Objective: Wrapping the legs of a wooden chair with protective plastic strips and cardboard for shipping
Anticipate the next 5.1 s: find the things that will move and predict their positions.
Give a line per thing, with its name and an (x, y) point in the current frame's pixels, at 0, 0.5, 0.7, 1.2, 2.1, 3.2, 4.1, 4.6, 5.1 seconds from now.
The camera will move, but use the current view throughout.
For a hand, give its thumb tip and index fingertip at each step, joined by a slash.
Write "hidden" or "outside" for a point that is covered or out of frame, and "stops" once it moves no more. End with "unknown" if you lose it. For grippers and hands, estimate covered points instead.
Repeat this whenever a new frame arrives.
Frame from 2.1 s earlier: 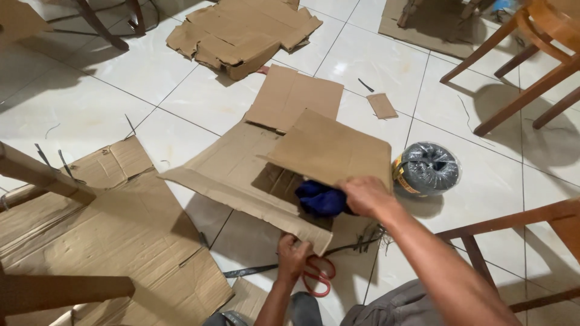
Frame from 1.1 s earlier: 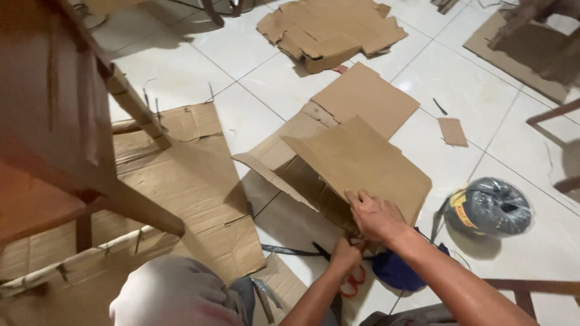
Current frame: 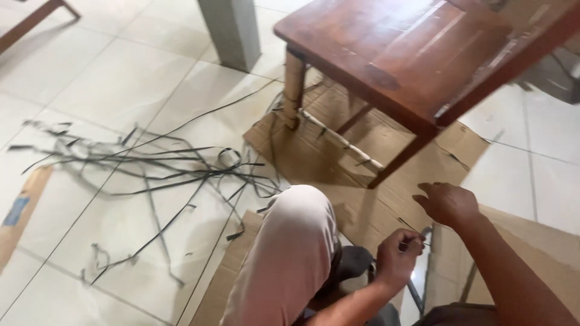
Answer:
folded cardboard sleeve: (18, 213) (18, 213) (18, 213) (18, 213) (18, 213) (104, 197) (299, 168) (366, 165) (367, 138)
left hand: (418, 244)/(421, 243) (392, 250)/(394, 246) (325, 269)/(322, 268) outside/(21, 320) (81, 288)/(68, 281) (115, 258)/(123, 251) (170, 177)/(179, 167) (304, 137)/(312, 133) (369, 150)/(364, 121)
right hand: (417, 198)/(422, 188) (381, 204)/(378, 197) (364, 211)/(352, 198) (226, 211)/(216, 205) (169, 288)/(160, 259) (116, 208)/(128, 207) (274, 181)/(295, 172) (341, 176)/(360, 174) (354, 160)/(369, 155)

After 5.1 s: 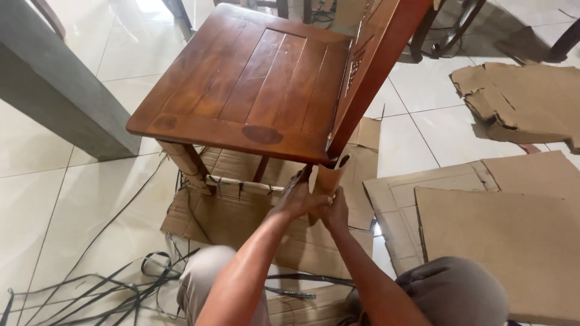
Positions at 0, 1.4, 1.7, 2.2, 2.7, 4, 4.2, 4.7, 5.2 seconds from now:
folded cardboard sleeve: (326, 186) (316, 176) (319, 174) (321, 173) (327, 172) (321, 181) stops
short black plastic strip: (308, 277) (308, 277) (308, 277) (308, 277) (308, 277) (338, 222) (335, 220) (327, 224) (326, 229)
long dark plastic band: hidden (386, 273) (386, 273) (375, 258) (376, 257) (351, 236) stops
left hand: (333, 195)/(312, 165) (329, 181)/(324, 176) (331, 177)/(327, 171) (329, 178)/(324, 168) (332, 183)/(304, 165) (339, 226)/(335, 226) (334, 212)/(329, 209) (330, 226)/(323, 220) (327, 225)/(320, 222)
right hand: (319, 202)/(329, 190) (311, 222)/(320, 201) (350, 247)/(352, 243) (384, 260)/(382, 254) (383, 269)/(384, 268) (361, 219)/(359, 223) (348, 215)/(344, 215) (332, 227)/(331, 223) (331, 228)/(330, 230)

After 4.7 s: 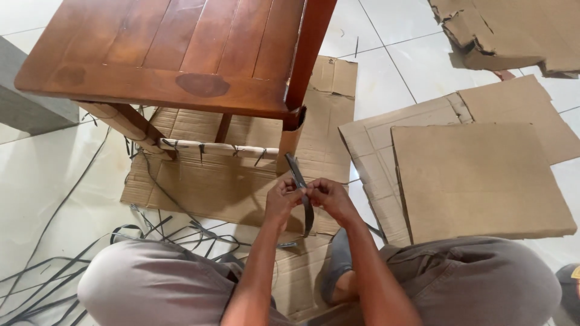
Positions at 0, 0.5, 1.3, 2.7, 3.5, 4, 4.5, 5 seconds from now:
short black plastic strip: (303, 190) (301, 195) (300, 194) (378, 170) (300, 145) (299, 145) (286, 145) (283, 144)
left hand: (306, 190)/(299, 185) (303, 190)/(295, 187) (302, 194)/(296, 195) (275, 231)/(269, 223) (308, 155)/(287, 130) (290, 137)/(299, 136) (275, 139)/(283, 135) (283, 137)/(284, 139)
right hand: (309, 192)/(307, 187) (308, 194)/(306, 195) (306, 198)/(304, 196) (384, 163)/(380, 165) (306, 144)/(300, 134) (286, 157)/(295, 135) (293, 155)/(295, 130) (290, 153)/(295, 132)

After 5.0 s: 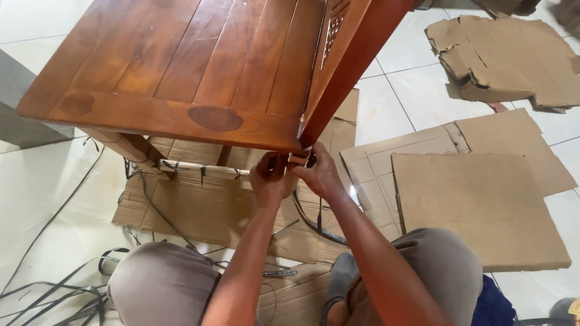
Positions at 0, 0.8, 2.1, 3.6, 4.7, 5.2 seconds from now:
short black plastic strip: (286, 163) (283, 170) (292, 185) (287, 181) (295, 186) (296, 186)
left hand: (285, 155)/(286, 157) (278, 175)/(279, 178) (295, 178)/(296, 180) (286, 187)/(289, 181) (295, 179)/(292, 183) (294, 179)/(293, 183)
right hand: (292, 171)/(298, 150) (290, 170)/(300, 158) (292, 211)/(284, 199) (296, 179)/(294, 185) (307, 202)/(310, 205) (305, 206)/(307, 204)

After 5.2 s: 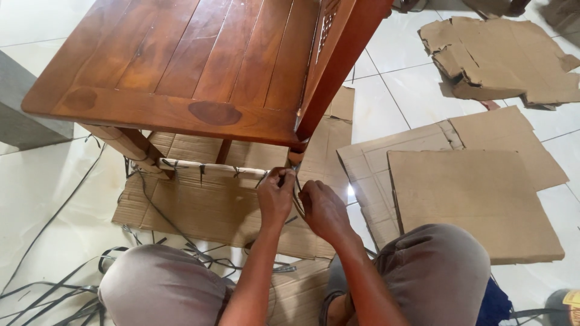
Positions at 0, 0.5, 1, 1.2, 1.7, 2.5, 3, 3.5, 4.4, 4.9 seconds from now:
short black plastic strip: (295, 179) (296, 173) (294, 172) (294, 172) (294, 171) (294, 173) (292, 171) (286, 166) (292, 167) (294, 175)
left hand: (292, 172)/(292, 176) (295, 174)/(295, 178) (295, 175)/(296, 178) (293, 173)/(296, 179) (277, 163)/(289, 170) (290, 176)/(293, 169) (290, 180)/(289, 179) (274, 174)/(269, 173) (284, 171)/(283, 172) (298, 181)/(293, 187)
right hand: (304, 198)/(305, 197) (301, 176)/(300, 176) (302, 182)/(294, 168) (305, 183)/(294, 169) (300, 173)/(298, 174) (299, 178)/(300, 175) (303, 180)/(298, 176) (307, 174)/(308, 169) (307, 165)/(305, 167) (308, 165)/(304, 165)

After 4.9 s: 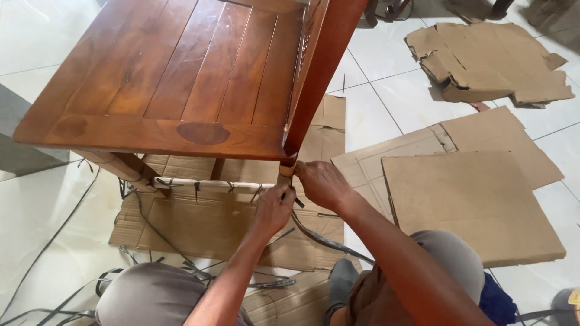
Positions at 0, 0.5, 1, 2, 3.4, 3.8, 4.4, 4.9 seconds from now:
left hand: (293, 190)/(289, 196) (284, 178)/(278, 187) (281, 181)/(278, 188) (282, 184)/(293, 184) (294, 191)/(294, 190) (292, 199)/(295, 194) (289, 198)/(291, 190) (291, 190)/(288, 190)
right hand: (302, 174)/(299, 175) (302, 177)/(300, 179) (301, 186)/(299, 184) (301, 183)/(297, 181) (310, 208)/(302, 195) (290, 183)/(299, 182) (297, 184)/(297, 179) (297, 183)/(292, 181)

